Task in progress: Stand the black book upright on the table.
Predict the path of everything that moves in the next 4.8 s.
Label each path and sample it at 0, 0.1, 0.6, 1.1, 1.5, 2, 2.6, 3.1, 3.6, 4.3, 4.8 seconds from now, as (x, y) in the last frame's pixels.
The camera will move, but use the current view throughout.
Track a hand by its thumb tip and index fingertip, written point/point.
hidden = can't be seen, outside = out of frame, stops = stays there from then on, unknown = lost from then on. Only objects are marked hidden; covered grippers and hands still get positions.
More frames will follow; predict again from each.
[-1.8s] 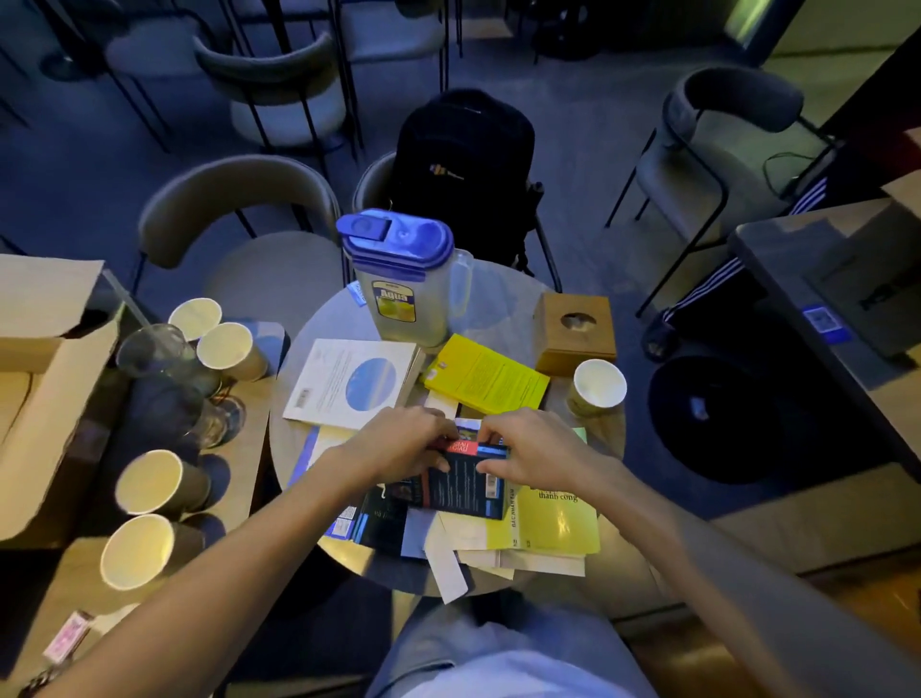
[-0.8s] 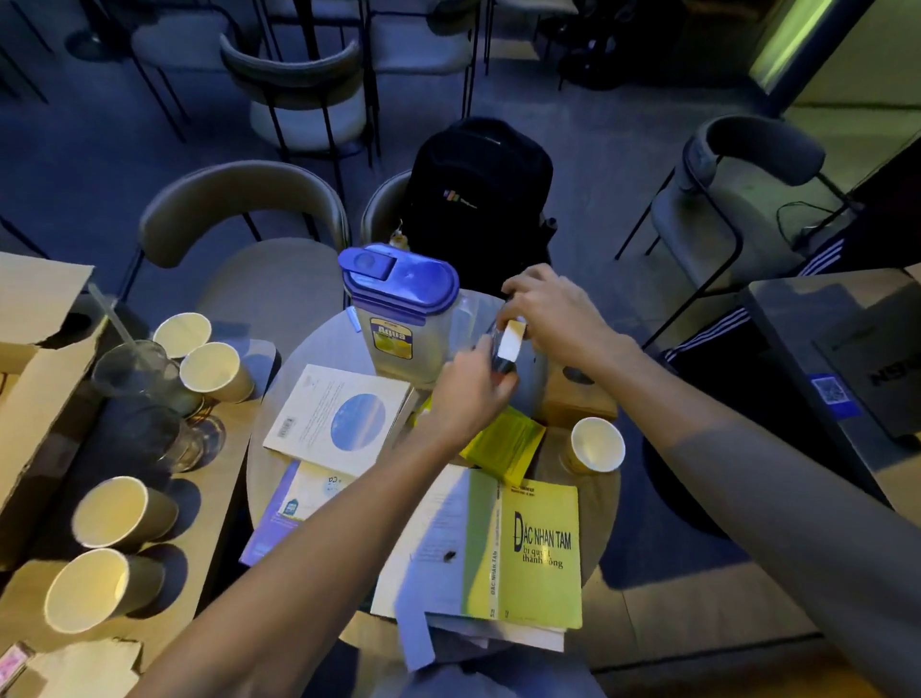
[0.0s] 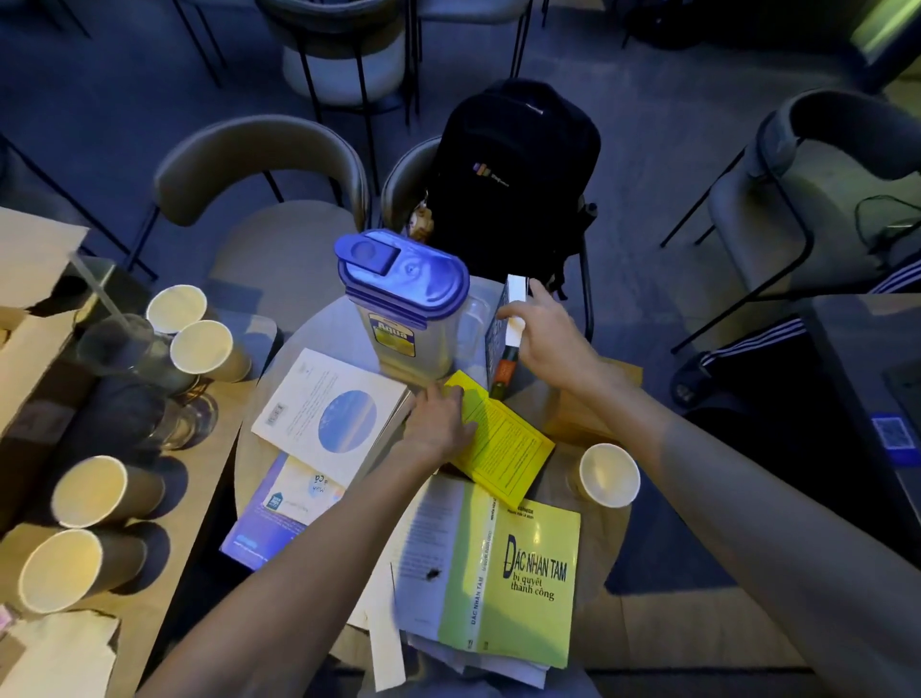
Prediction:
black book with red spine patch: (508, 338) (508, 340) (492, 353) (488, 344) (487, 347) (482, 347) (486, 363) (487, 385) (487, 394) (493, 415) (487, 402)
thin yellow book: (497, 439) (496, 439) (505, 464) (500, 465) (500, 465) (500, 465) (500, 465) (500, 465) (500, 465) (508, 465) (505, 471)
left hand: (475, 422)/(453, 393) (474, 432)/(456, 398) (470, 458)/(455, 429) (487, 383)/(474, 392) (476, 387)/(456, 390) (473, 389)/(479, 377) (469, 392)/(462, 366) (472, 407)/(480, 397) (466, 411)/(465, 388) (464, 451)/(447, 415) (464, 457)/(449, 434)
right hand: (528, 330)/(504, 316) (515, 320)/(508, 317) (487, 349)/(492, 339) (473, 348)/(497, 331) (492, 337)/(508, 337) (465, 369)/(488, 346) (459, 384)/(497, 366) (471, 392)/(499, 374) (474, 396)/(504, 381) (480, 406)/(513, 393) (478, 385)/(510, 369)

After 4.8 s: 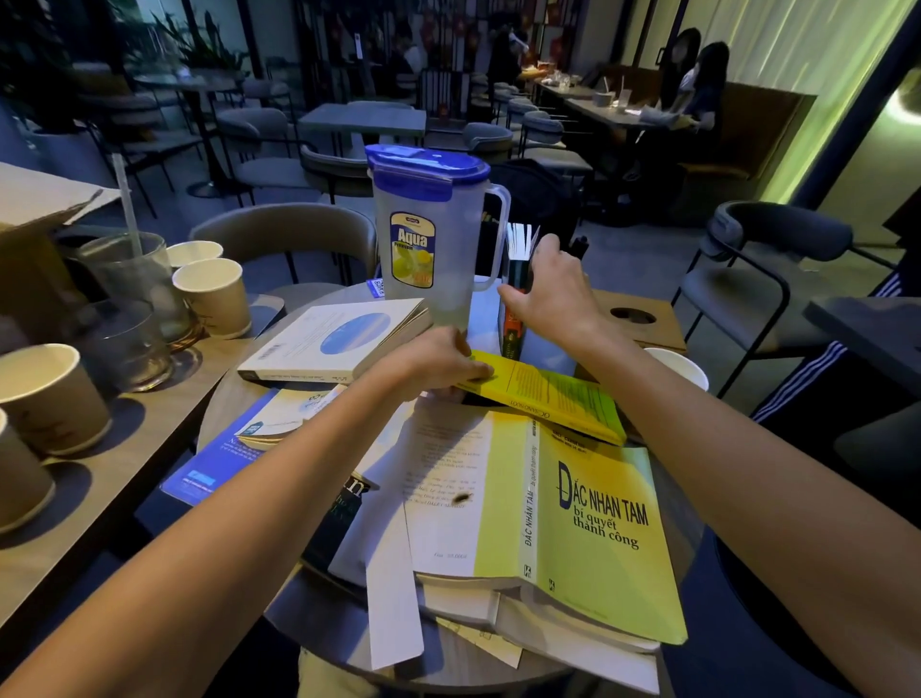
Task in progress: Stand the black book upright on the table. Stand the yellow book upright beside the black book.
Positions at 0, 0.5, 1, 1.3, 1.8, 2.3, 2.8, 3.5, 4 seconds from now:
black book with red spine patch: (517, 288) (534, 251) (513, 333) (513, 333) (517, 306) stops
thin yellow book: (544, 394) (538, 355) (541, 301) (547, 309) (537, 290) stops
yellow and white Dac Nhan Tam book: (530, 504) (530, 504) (530, 504) (530, 504) (530, 504) (530, 504) (530, 504) (530, 517) (515, 487)
left hand: (493, 370)/(473, 358) (503, 288)/(510, 276) (562, 235)/(570, 211) (566, 245)/(562, 226) (519, 273)/(517, 257) (517, 273)/(517, 246) (502, 282)/(499, 273) (551, 471)/(480, 470) (567, 409)/(499, 425)
right hand: (505, 280)/(537, 261) (536, 292)/(557, 289) (549, 264)/(560, 237) (519, 312)/(545, 250) (512, 316)/(520, 282) (511, 315)/(535, 266) (504, 307)/(521, 304) (502, 408)/(532, 431) (509, 336)/(522, 359)

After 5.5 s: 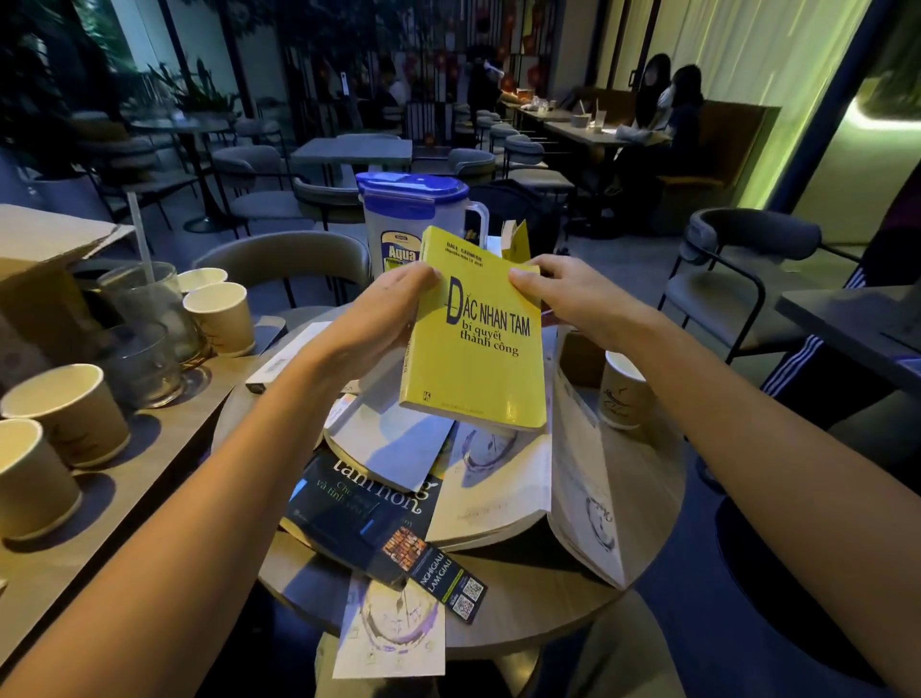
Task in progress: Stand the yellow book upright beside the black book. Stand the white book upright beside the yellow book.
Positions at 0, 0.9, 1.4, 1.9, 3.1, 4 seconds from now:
yellow and white Dac Nhan Tam book: (478, 331) (532, 272) (536, 291) (527, 294) (529, 286) (534, 300)
white book with blue circle and gray front: (288, 355) (288, 355) (288, 355) (288, 355) (288, 355) (310, 352)
left hand: (436, 272)/(461, 283) (524, 274)/(519, 260) (541, 306)/(527, 301) (531, 305)/(499, 305) (496, 283)/(472, 275) (373, 390)/(358, 367)
right hand: (513, 270)/(509, 284) (552, 234)/(538, 225) (537, 235)/(534, 247) (527, 237)/(523, 261) (531, 215)/(530, 230) (390, 367)/(369, 343)

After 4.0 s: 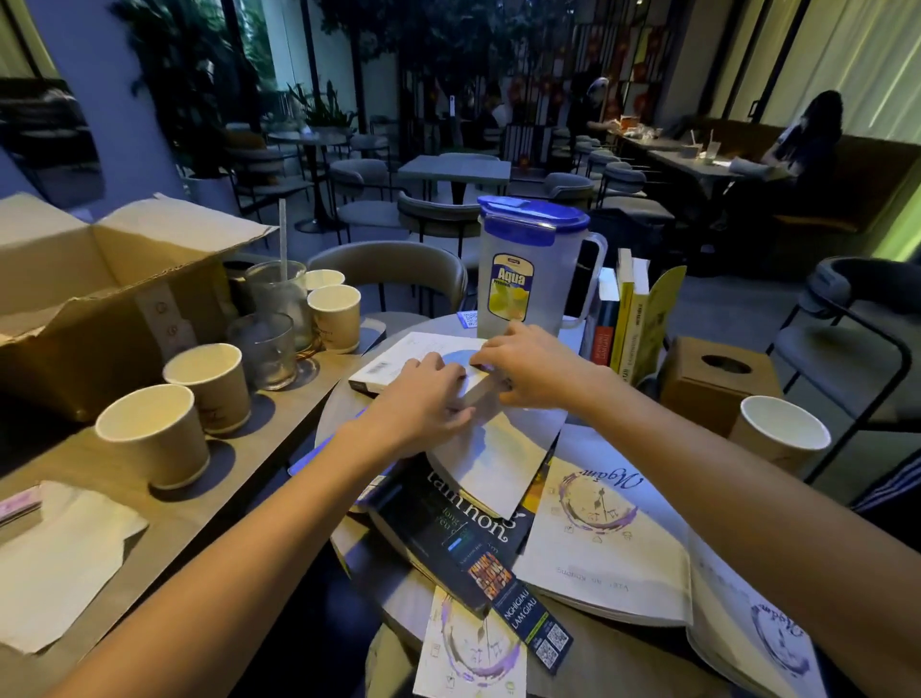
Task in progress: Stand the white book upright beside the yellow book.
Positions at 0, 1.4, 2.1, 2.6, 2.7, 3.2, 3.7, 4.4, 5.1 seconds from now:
white book with blue circle and gray front: (424, 364) (662, 351) (688, 314) (710, 277) (704, 293) (691, 330) (683, 323) (678, 320) (718, 274)
left hand: (472, 408)/(458, 383) (669, 276)/(663, 244) (699, 207)/(695, 186) (723, 205)/(715, 175) (720, 226)/(714, 193) (691, 292)/(691, 266) (665, 330)/(673, 259) (658, 325)/(663, 257) (621, 331)/(611, 334)
right hand: (488, 387)/(470, 361) (694, 282)/(662, 265) (715, 236)/(682, 220) (735, 197)/(703, 183) (725, 215)/(698, 204) (704, 278)/(672, 271) (691, 257)/(675, 239) (667, 252)/(653, 272) (646, 296)/(640, 303)

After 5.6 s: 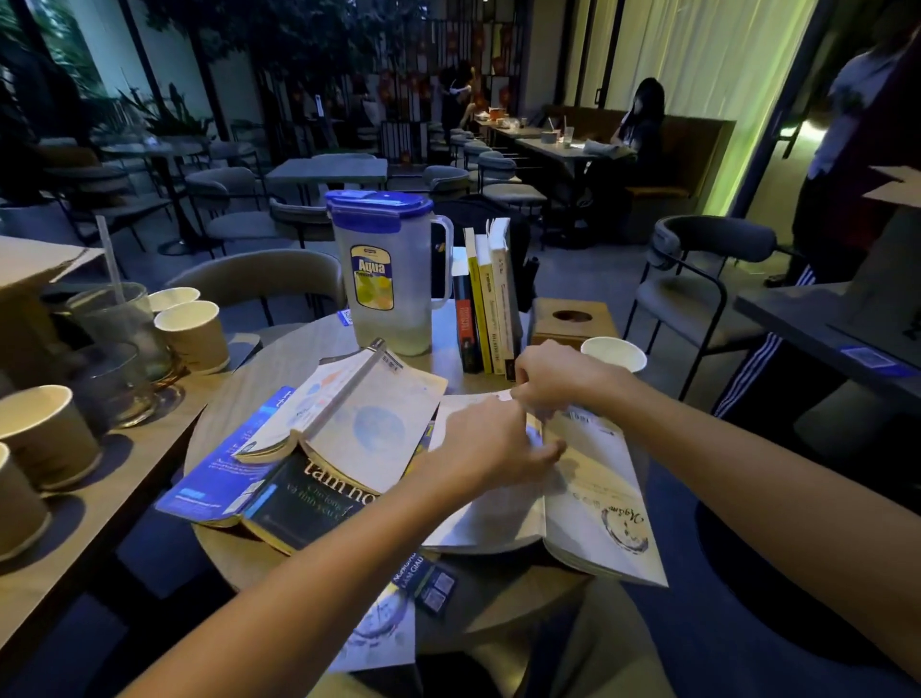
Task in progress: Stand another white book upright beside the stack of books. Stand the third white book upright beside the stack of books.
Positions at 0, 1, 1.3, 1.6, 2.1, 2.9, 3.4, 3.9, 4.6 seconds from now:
white Ngam book with purple clock: (544, 482) (476, 397) (482, 366) (492, 342) (524, 273) (515, 299) (514, 297) (522, 343) (522, 343)
white book with pale blue globe: (350, 410) (350, 410) (350, 410) (350, 410) (350, 410) (350, 410) (350, 410) (350, 410) (330, 403)
left hand: (564, 436)/(523, 443) (485, 338)/(472, 365) (483, 331)/(485, 339) (493, 322)/(493, 322) (539, 283)/(523, 276) (518, 303)/(503, 309) (513, 298)/(496, 317) (388, 334)/(369, 342) (341, 370)/(319, 383)
right hand: (520, 397)/(528, 400) (498, 270)/(485, 280) (518, 298)/(490, 282) (542, 257)/(516, 257) (548, 199)/(528, 191) (526, 260)/(506, 227) (518, 285)/(506, 211) (429, 301)/(404, 284) (385, 344)/(366, 344)

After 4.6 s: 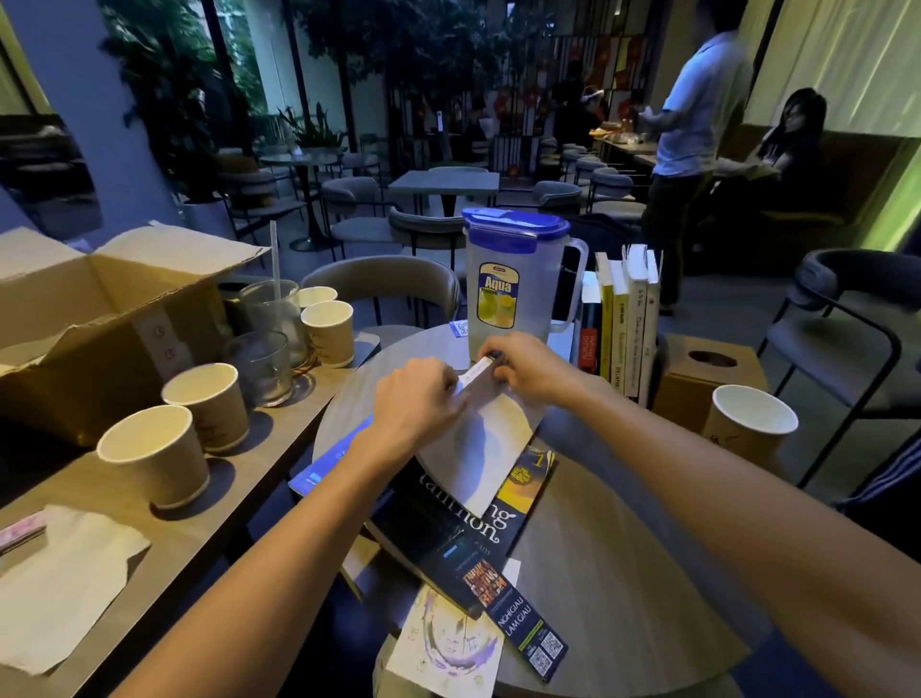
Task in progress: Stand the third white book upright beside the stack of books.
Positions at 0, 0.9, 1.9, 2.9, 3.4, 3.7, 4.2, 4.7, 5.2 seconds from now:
black book with red spine patch: (589, 325) (589, 325) (589, 325) (589, 325) (589, 325) (589, 325) (629, 329) (603, 335) (588, 341)
white book with pale blue globe: (478, 429) (569, 396) (711, 272) (705, 291) (675, 337) (672, 337) (663, 338) stops
left hand: (463, 386)/(441, 395) (548, 357)/(545, 353) (692, 287)/(694, 239) (711, 300)/(708, 292) (693, 333)/(674, 318) (665, 332)/(636, 340) (600, 330)/(590, 308) (587, 319)/(594, 312) (584, 322)/(570, 309)
right hand: (504, 364)/(484, 361) (564, 320)/(542, 307) (727, 209)/(709, 187) (673, 322)/(674, 341) (687, 283)/(667, 327) (693, 264)/(668, 291) (647, 354)/(648, 327) (645, 347)/(648, 319) (656, 333)/(670, 312)

